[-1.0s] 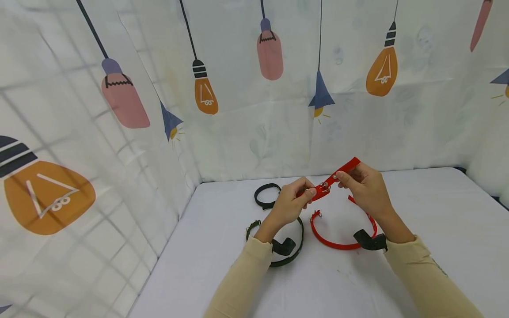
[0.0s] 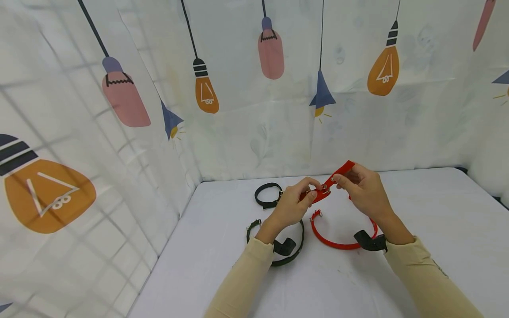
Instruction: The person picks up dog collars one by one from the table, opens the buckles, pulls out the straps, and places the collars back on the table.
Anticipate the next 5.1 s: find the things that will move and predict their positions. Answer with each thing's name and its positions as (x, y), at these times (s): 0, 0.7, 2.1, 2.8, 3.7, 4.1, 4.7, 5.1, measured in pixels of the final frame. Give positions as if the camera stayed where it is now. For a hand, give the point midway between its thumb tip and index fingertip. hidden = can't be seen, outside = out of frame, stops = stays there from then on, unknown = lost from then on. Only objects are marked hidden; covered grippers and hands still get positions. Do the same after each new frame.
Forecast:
red dog collar: (323, 189) (323, 190) (322, 194) (314, 189) stops
left hand: (313, 192) (312, 194) (310, 194) (305, 188) (301, 187) (297, 183) stops
right hand: (328, 178) (328, 178) (324, 184) (320, 191) (321, 190) (324, 188) (330, 187) (325, 188)

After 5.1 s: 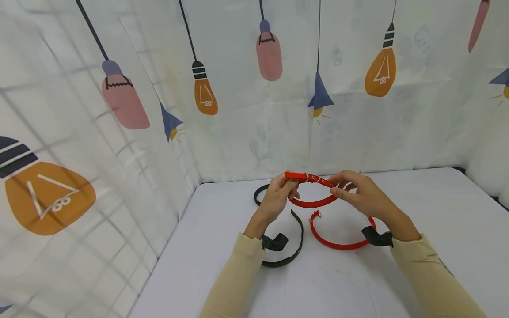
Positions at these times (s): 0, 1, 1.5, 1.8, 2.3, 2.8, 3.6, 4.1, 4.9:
red dog collar: (312, 187) (316, 191) (317, 194) (318, 194) (317, 194) (319, 194) (320, 196) (321, 194) (321, 200)
left hand: (294, 183) (300, 190) (301, 194) (301, 194) (301, 192) (302, 191) (309, 188) (305, 185) (313, 192)

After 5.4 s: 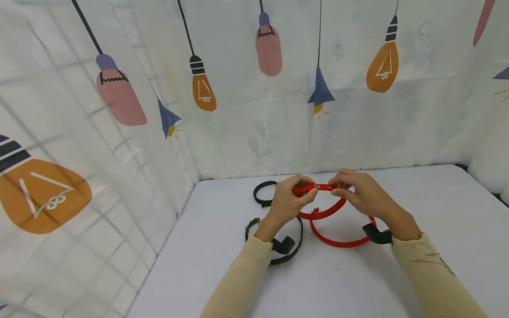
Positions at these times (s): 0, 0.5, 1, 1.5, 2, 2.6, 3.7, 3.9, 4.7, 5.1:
red dog collar: (321, 199) (323, 194) (327, 192) (325, 189) (324, 189) (323, 189) (324, 189) (325, 190) (325, 198) (327, 204)
left hand: (310, 190) (308, 186) (302, 191) (296, 186) (293, 184) (292, 183) (290, 181) (292, 181) (291, 189) (295, 195)
right hand: (325, 194) (332, 188) (336, 184) (340, 182) (340, 181) (341, 182) (343, 177) (342, 179) (343, 188) (341, 196)

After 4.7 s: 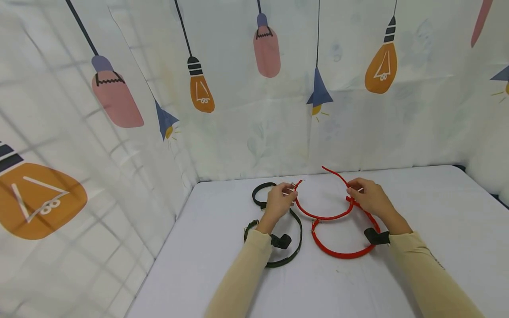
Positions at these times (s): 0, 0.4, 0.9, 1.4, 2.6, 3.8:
red dog collar: (324, 200) (327, 206) (329, 211) (332, 216) stops
black dog collar: (263, 194) (263, 194) (263, 194) (263, 194) (263, 194) (274, 196)
left hand: (290, 191) (294, 197) (298, 203) (285, 195) (259, 191) (260, 204)
right hand: (342, 189) (341, 197) (342, 205) (342, 199) (295, 201) (273, 199)

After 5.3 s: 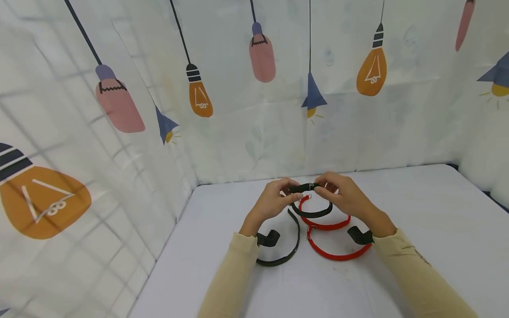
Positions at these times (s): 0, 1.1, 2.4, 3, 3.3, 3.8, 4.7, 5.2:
left hand: (296, 194) (296, 193) (306, 195) (304, 193) (304, 192) (303, 192) (301, 199) (301, 197)
right hand: (309, 191) (315, 182) (309, 192) (312, 186) (313, 184) (314, 181) (319, 180) (323, 175)

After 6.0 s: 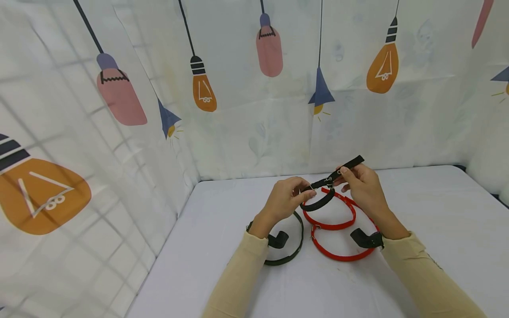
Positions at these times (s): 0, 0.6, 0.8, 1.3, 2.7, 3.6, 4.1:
black dog collar: (322, 189) (323, 188) (322, 189) (319, 191) (319, 192) (316, 198) (315, 198)
right hand: (333, 169) (337, 167) (336, 168) (329, 172) (326, 175) (326, 175) (322, 178)

